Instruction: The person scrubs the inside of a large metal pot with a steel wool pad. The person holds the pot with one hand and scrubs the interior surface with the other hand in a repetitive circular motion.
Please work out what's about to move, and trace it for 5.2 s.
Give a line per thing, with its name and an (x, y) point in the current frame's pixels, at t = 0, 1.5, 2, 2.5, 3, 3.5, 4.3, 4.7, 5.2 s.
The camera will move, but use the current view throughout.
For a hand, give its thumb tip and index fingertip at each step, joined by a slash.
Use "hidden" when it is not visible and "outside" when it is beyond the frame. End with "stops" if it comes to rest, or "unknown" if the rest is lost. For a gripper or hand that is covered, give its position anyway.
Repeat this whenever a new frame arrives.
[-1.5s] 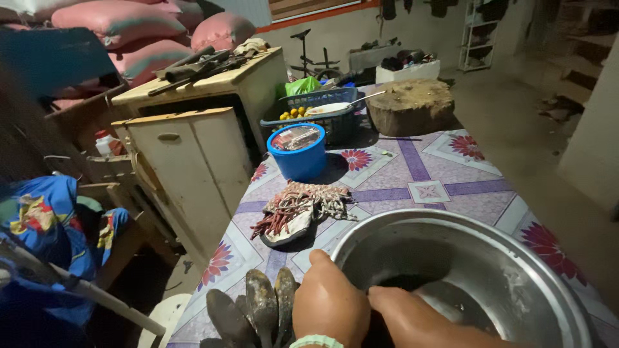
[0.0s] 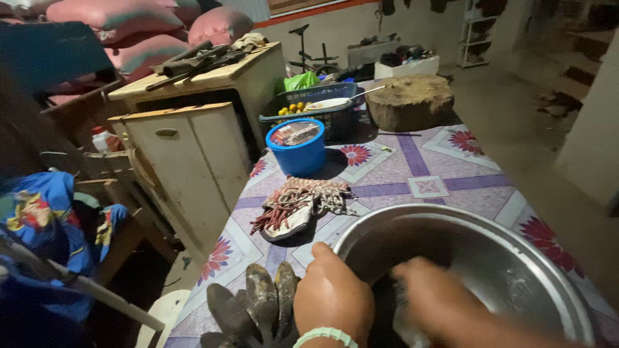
steel wool pad: hidden hidden hidden hidden (386, 314) (407, 297) (421, 283) (401, 294) (433, 280)
left hand: (345, 277)/(326, 263) (347, 277)/(337, 259) (350, 287)/(327, 267) (360, 290)/(331, 270) (353, 288)/(332, 270) (350, 280)/(331, 266) stops
right hand: (414, 298)/(400, 279) (386, 318)/(375, 313) (383, 321)/(364, 303) (383, 314)/(368, 303) (394, 311)/(383, 292) (405, 311)/(392, 272) (427, 302)/(413, 270) (398, 309)/(383, 278) (438, 298)/(422, 267)

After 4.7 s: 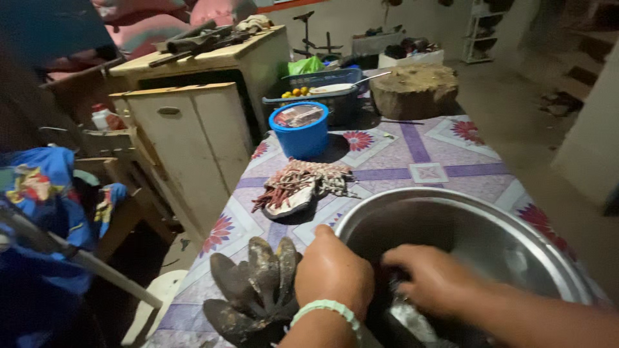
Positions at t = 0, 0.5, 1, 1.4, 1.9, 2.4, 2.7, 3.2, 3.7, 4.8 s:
steel wool pad: (396, 277) (429, 264) (433, 272) (438, 283) (434, 273) (437, 296) (434, 268) (433, 263) (424, 260) hidden
right hand: (393, 291)/(379, 261) (432, 281)/(418, 252) (450, 290)/(422, 255) (449, 294)/(433, 273) (440, 295)/(432, 273) (445, 315)/(423, 289) (437, 274)/(427, 258) (437, 274)/(433, 257) (422, 271)/(420, 255) (401, 320)/(369, 294)

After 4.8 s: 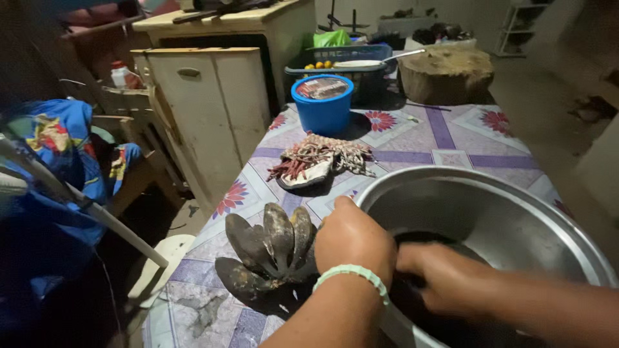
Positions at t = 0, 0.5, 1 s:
right hand: (410, 298)/(378, 271) (404, 278)/(391, 250) (395, 267)/(390, 247)

